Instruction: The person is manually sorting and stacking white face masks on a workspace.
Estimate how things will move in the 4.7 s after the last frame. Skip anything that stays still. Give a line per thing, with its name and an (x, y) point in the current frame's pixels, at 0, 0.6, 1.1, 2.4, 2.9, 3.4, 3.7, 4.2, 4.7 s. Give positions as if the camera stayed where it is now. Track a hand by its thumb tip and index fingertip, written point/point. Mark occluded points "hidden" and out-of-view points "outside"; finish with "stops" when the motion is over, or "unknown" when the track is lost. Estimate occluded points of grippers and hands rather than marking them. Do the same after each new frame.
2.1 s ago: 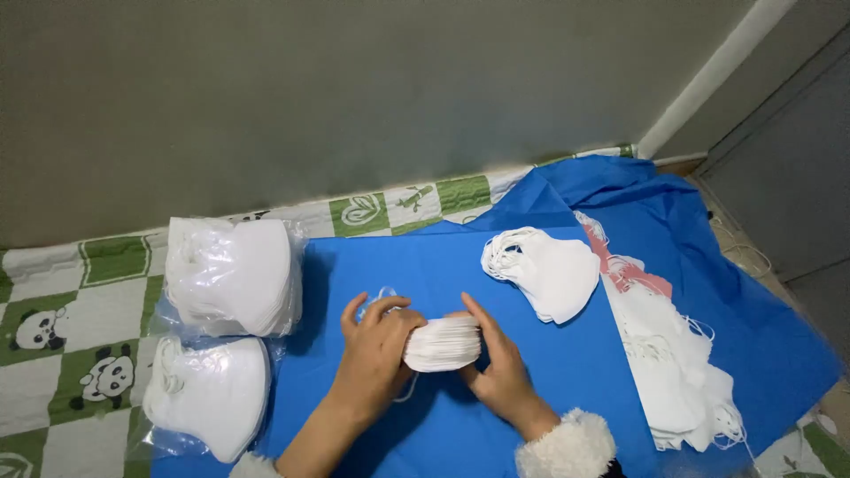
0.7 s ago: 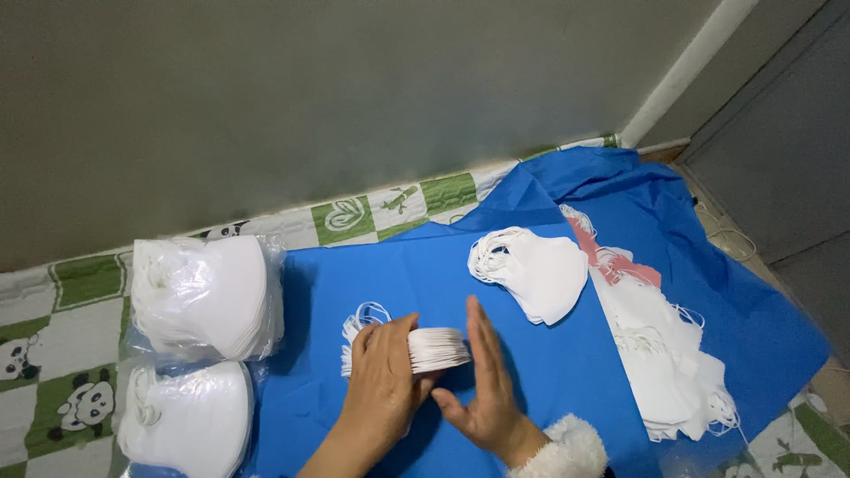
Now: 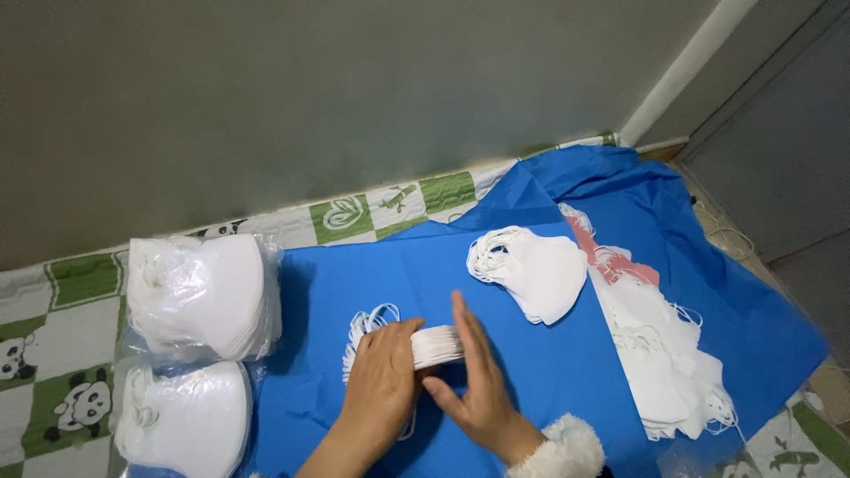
stack of white face masks: (422, 348) (424, 350) (433, 383) (423, 398) (416, 405) stops
clear plastic bag: hidden hidden hidden hidden hidden (585, 373) (423, 332) (393, 254) (388, 267)
left hand: (430, 363)/(423, 320) (425, 368)/(426, 330) (392, 413)/(392, 346) (388, 387)/(373, 359) (379, 379)/(371, 346) (436, 432)/(452, 347) (398, 358)/(403, 317) (367, 294)/(338, 256) (383, 329)/(376, 326)
right hand: (427, 377)/(455, 306) (425, 380)/(455, 306) (459, 360)/(453, 336) unknown

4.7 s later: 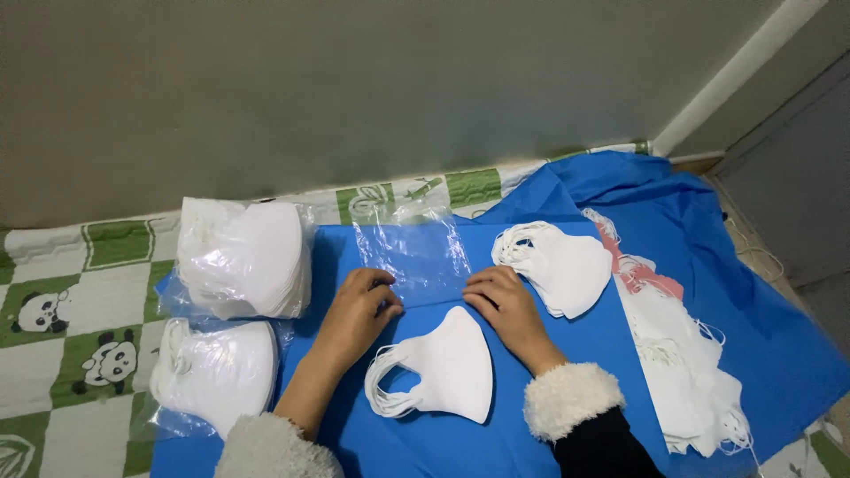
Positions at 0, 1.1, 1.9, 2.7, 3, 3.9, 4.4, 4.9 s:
stack of white face masks: (444, 368) (444, 368) (438, 367) (437, 371) (416, 375) (417, 357) (425, 350) (432, 329)
clear plastic bag: (409, 252) (412, 256) (416, 268) (412, 266) (423, 271) (425, 269) stops
left hand: (400, 313)/(394, 309) (394, 304)/(407, 278) (408, 306)/(418, 286) (405, 301)/(413, 285) (413, 315)/(423, 296) (420, 319)/(428, 303) (400, 319)/(414, 287) (395, 316)/(396, 303)
right hand: (464, 294)/(463, 294) (482, 295)/(482, 287) (464, 358)/(487, 326) (468, 365)/(481, 336) (457, 369)/(460, 335) (449, 344)/(447, 318) (453, 395)/(438, 341) (448, 376)/(447, 321)

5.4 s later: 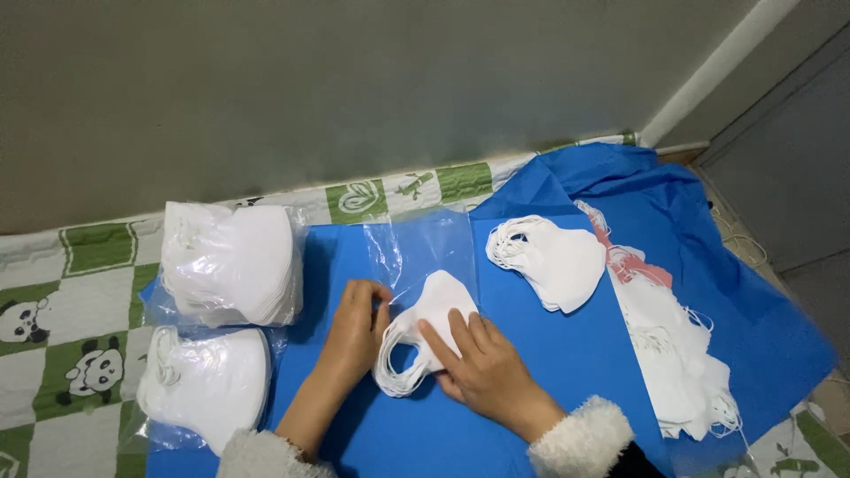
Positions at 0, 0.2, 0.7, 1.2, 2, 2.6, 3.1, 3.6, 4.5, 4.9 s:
stack of white face masks: (432, 325) (430, 323) (432, 310) (433, 287) (434, 292) (431, 289) (432, 291) (427, 291) (432, 289) (434, 282)
left hand: (384, 309)/(385, 297) (378, 308)/(377, 300) (386, 317)/(385, 299) (397, 317)/(404, 289) (387, 321)/(391, 306) (397, 332)/(390, 328) (396, 337)/(387, 334) (395, 333)/(386, 335) (443, 320)/(443, 274) (433, 306)/(433, 270)
right hand: (440, 373)/(425, 319) (431, 384)/(420, 325) (440, 342)/(413, 303) (427, 314)/(440, 287) (438, 349)/(445, 301) (439, 333)/(422, 275) (435, 331)/(403, 285) (450, 347)/(404, 308) (487, 313)/(486, 292) (476, 339)/(460, 317)

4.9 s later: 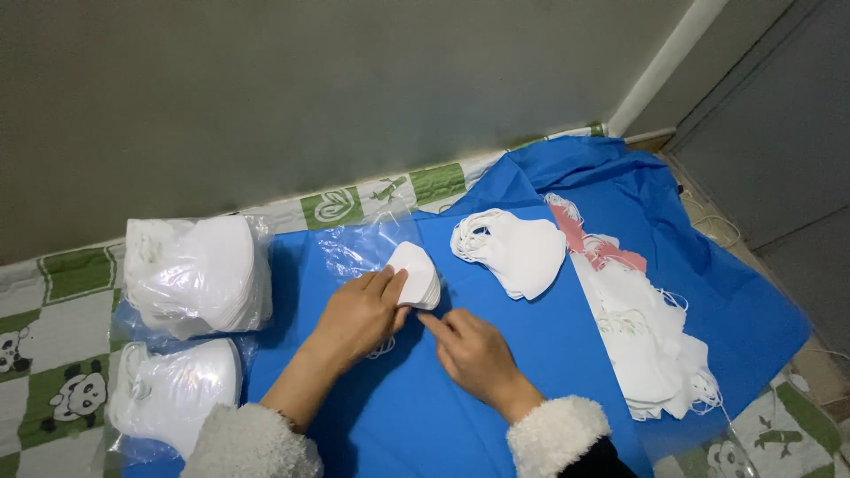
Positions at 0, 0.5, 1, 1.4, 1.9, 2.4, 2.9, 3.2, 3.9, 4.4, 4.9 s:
stack of white face masks: (401, 281) (400, 283) (404, 276) (405, 279) (408, 278) (412, 275) (408, 271) (410, 272) stops
clear plastic bag: (382, 266) (386, 268) (396, 266) (396, 267) (403, 271) (407, 274) stops
left hand: (403, 306)/(399, 270) (410, 315)/(416, 270) (401, 326)/(399, 290) (390, 344)/(385, 312) (389, 333)/(378, 304) (377, 337)/(376, 315) (375, 318)/(365, 292) (387, 323)/(377, 314) (417, 317)/(428, 276) (430, 306)/(435, 295) (443, 299)/(438, 289)
right hand: (443, 335)/(425, 315) (425, 346)/(423, 334) (429, 353)/(419, 333) (420, 359)/(405, 326) (421, 358)/(403, 328) (420, 363)/(400, 332) (425, 365)/(400, 339) (433, 358)/(411, 342) (468, 329)/(468, 309) (471, 332)/(471, 325) (473, 333)/(471, 331)

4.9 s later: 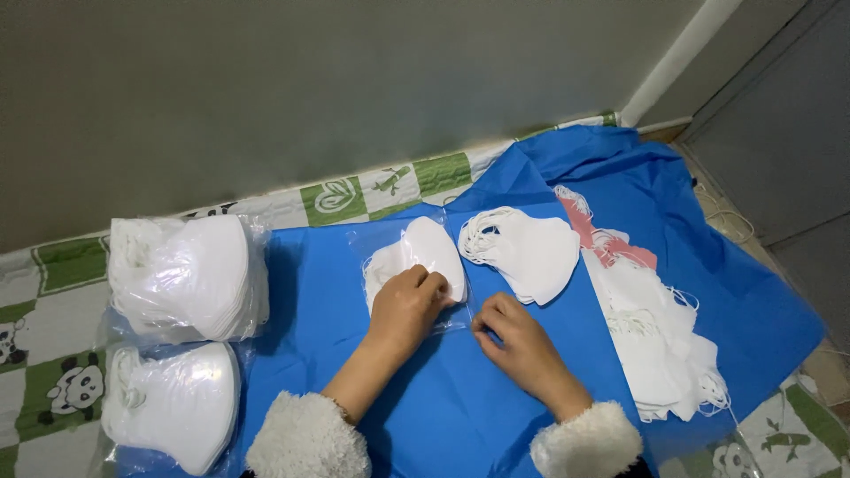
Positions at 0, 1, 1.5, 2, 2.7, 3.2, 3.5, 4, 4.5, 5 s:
stack of white face masks: (418, 268) (416, 272) (402, 287) (402, 298) (399, 302) (404, 290) stops
clear plastic bag: (413, 274) (412, 278) (398, 291) (398, 302) (397, 308) (403, 298) (406, 295) (403, 298) (400, 287) (401, 288)
left hand: (446, 300)/(441, 290) (419, 344)/(416, 337) (385, 373)/(390, 359) (364, 391)/(368, 381) (367, 394)/(359, 383) (375, 340)/(367, 311) (382, 328)/(372, 322) (383, 394)/(377, 357) (367, 323)/(364, 332) (369, 322)/(360, 327)
right hand: (478, 336)/(475, 334) (464, 338)/(462, 334) (460, 347)/(457, 342) (458, 359)/(456, 355) (457, 364)/(451, 356) (457, 366)/(449, 357) (458, 365)/(453, 358) (461, 363)/(452, 351) (454, 311)/(450, 308) (450, 311)/(451, 302)

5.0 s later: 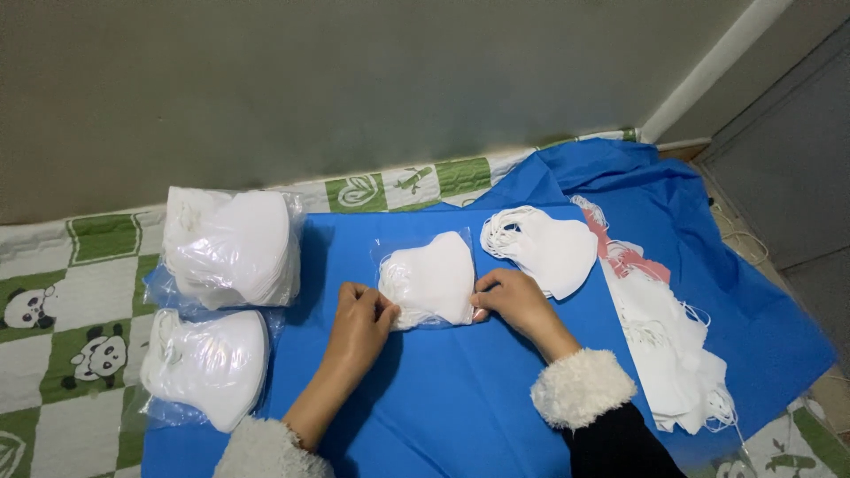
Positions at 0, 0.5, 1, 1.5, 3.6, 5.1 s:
stack of white face masks: (429, 281) (431, 278) (436, 293) (452, 305) (194, 360) (194, 360)
clear plastic bag: (426, 280) (429, 277) (436, 293) (452, 302) (194, 360) (194, 360)
left hand: (394, 311)/(385, 315) (392, 308)/(376, 284) (415, 314)/(390, 278) (391, 335)/(397, 303) (127, 438)/(15, 427) (410, 294)/(418, 280)
right hand: (472, 305)/(473, 297) (480, 304)/(474, 306) (481, 321)/(485, 316) (501, 341)/(505, 338) (595, 470)/(580, 455) (489, 329)/(474, 311)

